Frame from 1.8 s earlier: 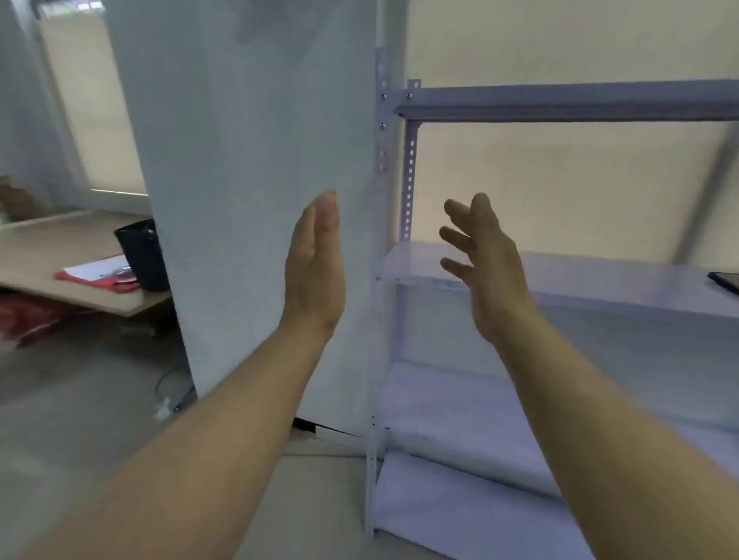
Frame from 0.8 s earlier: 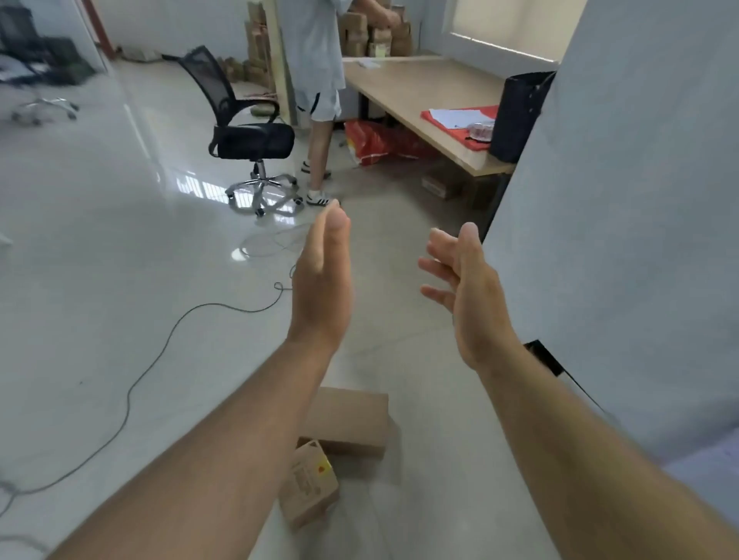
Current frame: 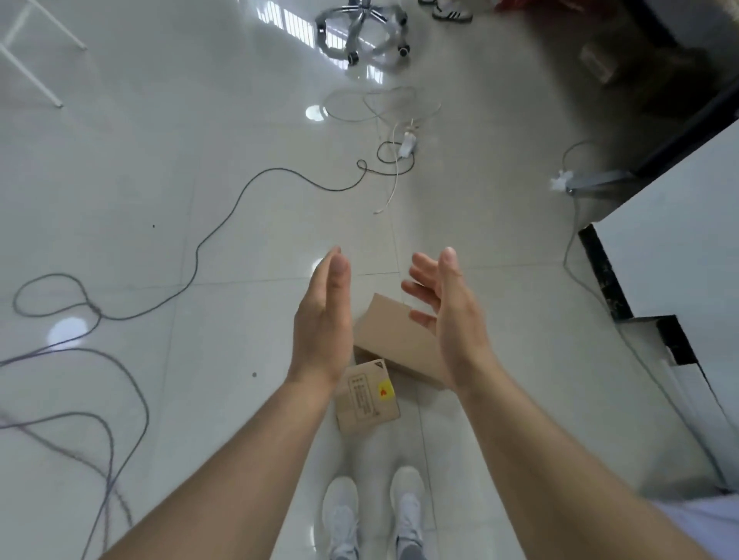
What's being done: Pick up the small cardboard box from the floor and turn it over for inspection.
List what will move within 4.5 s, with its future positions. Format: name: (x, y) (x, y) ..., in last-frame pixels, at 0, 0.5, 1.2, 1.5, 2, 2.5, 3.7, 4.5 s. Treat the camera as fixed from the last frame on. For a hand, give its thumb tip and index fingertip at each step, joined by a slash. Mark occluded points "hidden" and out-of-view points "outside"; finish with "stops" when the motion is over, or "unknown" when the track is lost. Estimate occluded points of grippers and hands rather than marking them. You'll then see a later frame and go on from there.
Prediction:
small cardboard box with red-yellow tape: (366, 396) (366, 396) (363, 393) (360, 400) (341, 391) (340, 399) (347, 401) (343, 409)
left hand: (339, 257)/(340, 239) (330, 328)/(328, 321) (325, 367)/(327, 372) (325, 371)/(333, 378) (322, 417)/(320, 402) (309, 405)/(321, 404) (340, 403)/(306, 412) (306, 389)/(319, 398)
right hand: (444, 251)/(410, 254) (397, 311)/(380, 316) (382, 356)/(379, 361) (377, 359)/(373, 369) (371, 392)/(367, 380) (368, 392)/(370, 386) (348, 405)/(369, 381) (363, 377)/(362, 388)

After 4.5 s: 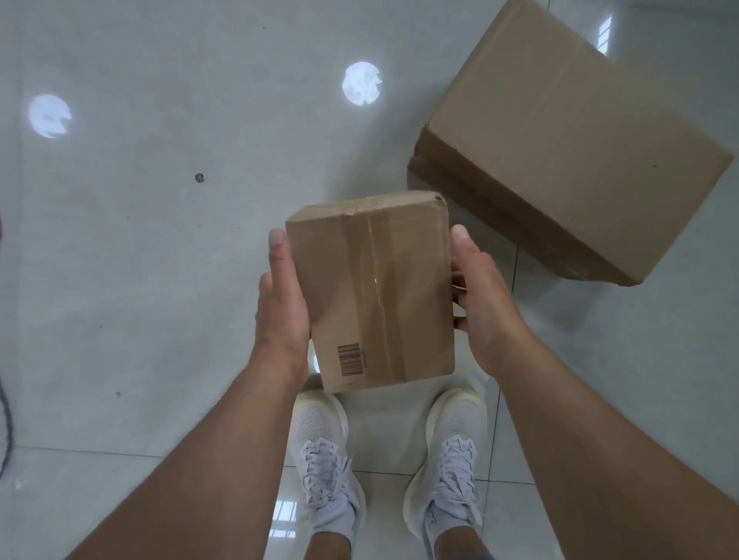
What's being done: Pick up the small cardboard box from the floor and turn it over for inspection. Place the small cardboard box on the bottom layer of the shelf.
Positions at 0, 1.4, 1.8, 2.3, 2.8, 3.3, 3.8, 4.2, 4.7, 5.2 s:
small cardboard box with red-yellow tape: (373, 291) (363, 263) (362, 242) (363, 261) (361, 289) (393, 275) (388, 268) (434, 227) outside hidden
left hand: (275, 224)/(319, 253) (280, 223)/(295, 240) (312, 292)/(328, 255) (325, 291)/(337, 273) (279, 247)/(257, 236) (282, 264)/(307, 272) (293, 288)/(327, 277) (304, 253)/(345, 242) (430, 241)/(405, 178) unknown
right hand: (453, 221)/(429, 251) (440, 195)/(437, 241) (410, 290)/(408, 267) (411, 298)/(412, 269) (459, 271)/(464, 290) (485, 265)/(447, 288) (475, 293)/(437, 296) (543, 257)/(500, 244) outside/(711, 260) unknown

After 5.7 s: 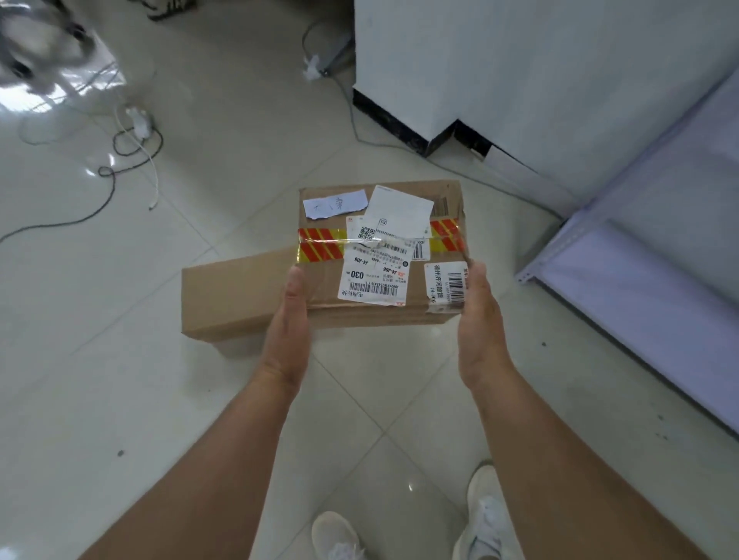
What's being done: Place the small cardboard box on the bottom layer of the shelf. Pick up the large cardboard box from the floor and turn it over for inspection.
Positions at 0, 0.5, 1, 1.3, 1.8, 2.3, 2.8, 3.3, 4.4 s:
small cardboard box with red-yellow tape: (383, 252) outside outside outside outside outside outside outside hidden
left hand: (294, 269)/(323, 259) (709, 183)/(685, 199) outside outside outside outside outside outside (162, 180)/(174, 191)
right hand: (475, 264)/(437, 264) outside outside outside outside outside outside outside (230, 164)/(232, 193)

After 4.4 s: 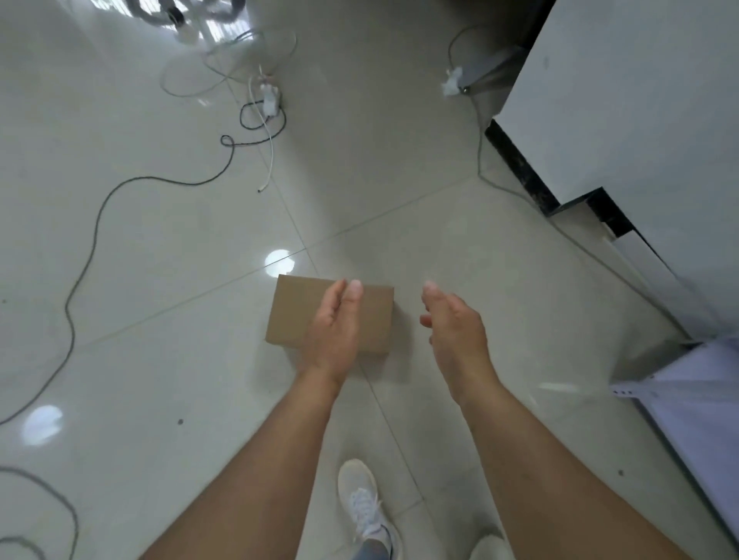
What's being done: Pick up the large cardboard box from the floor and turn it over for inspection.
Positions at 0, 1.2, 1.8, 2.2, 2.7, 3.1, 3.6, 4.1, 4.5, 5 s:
large plain cardboard box: (330, 315) (330, 315) (337, 322) (342, 334) (345, 293) (344, 295) (343, 276) (346, 289) (344, 291) (345, 269)
left hand: (354, 279)/(349, 273) (303, 265)/(301, 270) (304, 264)/(280, 267) (292, 272)/(278, 293) (285, 298)/(281, 294) (296, 273)/(274, 281) (281, 277)/(275, 275) (287, 309)/(280, 297) (281, 300)/(274, 303) (271, 277)/(283, 275)
right hand: (427, 278)/(416, 307) (366, 264)/(371, 279) (363, 277)/(395, 280) (375, 278)/(399, 291) (388, 300)/(402, 297) (376, 281)/(397, 282) (391, 276)/(402, 280) (387, 305)/(397, 300) (395, 299)/(400, 305) (406, 279)/(409, 284)

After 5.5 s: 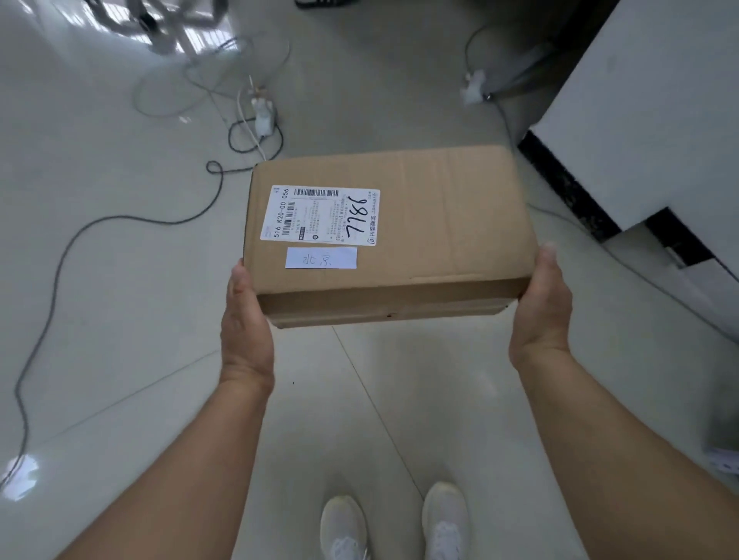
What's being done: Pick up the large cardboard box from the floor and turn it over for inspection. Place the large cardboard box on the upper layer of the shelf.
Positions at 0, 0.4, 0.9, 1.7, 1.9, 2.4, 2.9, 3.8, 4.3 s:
large plain cardboard box: (389, 236) outside hidden hidden hidden hidden hidden hidden hidden
left hand: (237, 263)/(259, 247) outside/(204, 10) unknown
right hand: (546, 244)/(523, 244) outside unknown

